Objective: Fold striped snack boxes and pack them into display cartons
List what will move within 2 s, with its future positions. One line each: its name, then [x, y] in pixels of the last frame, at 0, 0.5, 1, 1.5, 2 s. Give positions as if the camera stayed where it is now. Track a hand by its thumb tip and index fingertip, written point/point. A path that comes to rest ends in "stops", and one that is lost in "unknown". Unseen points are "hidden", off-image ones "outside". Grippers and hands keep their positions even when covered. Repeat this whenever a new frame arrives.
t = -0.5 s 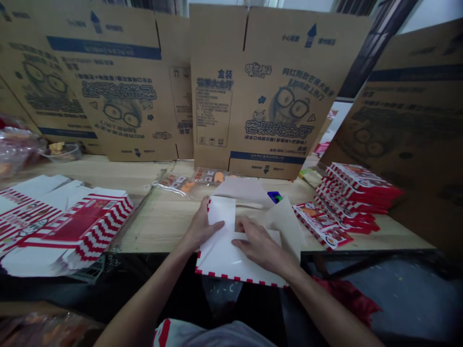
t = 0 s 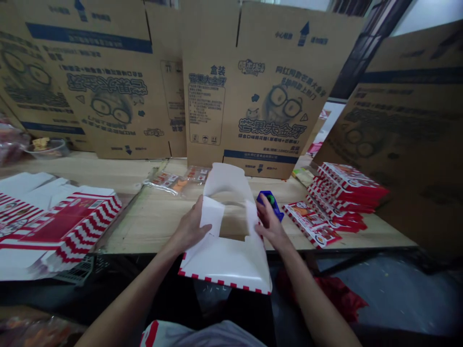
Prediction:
right hand: [254, 220]/[265, 193] [260, 221]/[271, 200] [275, 234]/[262, 209] [264, 230]/[263, 204] [242, 230]/[260, 194]

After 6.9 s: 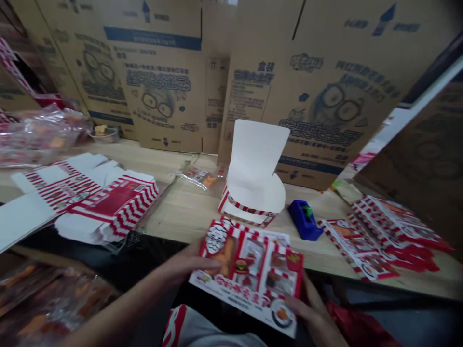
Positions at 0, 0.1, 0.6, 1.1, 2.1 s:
stack of striped snack boxes: [250, 270] [226, 254] [190, 212] [190, 209] [240, 149]
left hand: [221, 266]/[230, 243] [193, 257]/[206, 232] [166, 228]/[174, 207] [171, 219]/[169, 197] unknown

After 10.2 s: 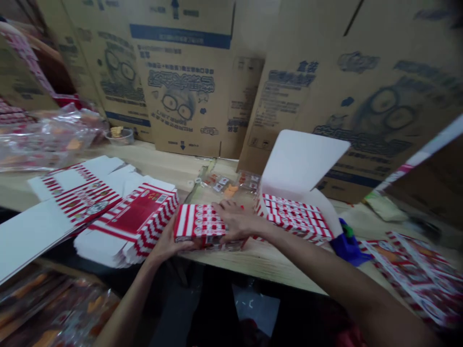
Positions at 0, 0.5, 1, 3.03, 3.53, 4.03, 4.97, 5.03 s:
red and white striped display carton: [295, 212] [295, 212] [299, 225] [289, 234] [287, 231] [289, 231] [300, 235] [303, 236]
stack of striped snack boxes: [293, 217] [293, 217] [304, 220] [289, 235] [289, 235] hidden hidden hidden
stack of striped snack boxes: [208, 225] [273, 171] [331, 177] [292, 207] [292, 207] hidden hidden hidden
left hand: [193, 240]/[181, 209] [206, 184]/[197, 161] [323, 222]/[301, 203] [274, 195]/[270, 190] [268, 201]/[266, 188] [277, 212]/[269, 194] [288, 240]/[288, 226] [290, 239]/[288, 225]
right hand: [220, 246]/[210, 205] [300, 211]/[287, 147] [348, 177]/[319, 153] [320, 205]/[308, 196] [319, 213]/[323, 193] [323, 216]/[308, 207] [330, 249]/[317, 236] [338, 246]/[324, 237]

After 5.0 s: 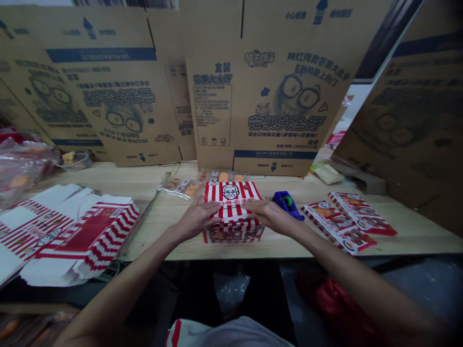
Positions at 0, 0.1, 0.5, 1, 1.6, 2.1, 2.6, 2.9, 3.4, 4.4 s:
piece of clear tape: hidden hidden hidden hidden hidden hidden [301, 224] [289, 217] [227, 201] [245, 197]
left hand: [219, 219]/[223, 208] [220, 218]/[223, 207] [222, 219]/[224, 208] [225, 231]/[231, 216] [223, 225]/[232, 217] [227, 219]/[232, 211] [229, 219]/[232, 211] stops
right hand: [247, 217]/[239, 210] [250, 214]/[241, 209] [255, 213]/[246, 208] [253, 234]/[243, 225] [280, 213]/[277, 206] unknown

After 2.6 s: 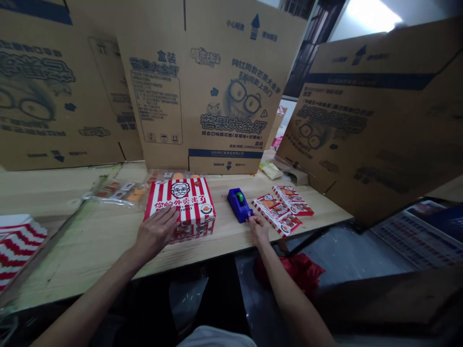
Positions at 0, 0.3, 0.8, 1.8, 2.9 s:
piece of clear tape: [250, 217] [237, 212] [174, 203] [190, 197] [186, 217]
right hand: [250, 217]/[252, 222] [236, 213]/[239, 216] [177, 220]/[181, 217] [187, 205]/[190, 199] [186, 217]/[186, 222]

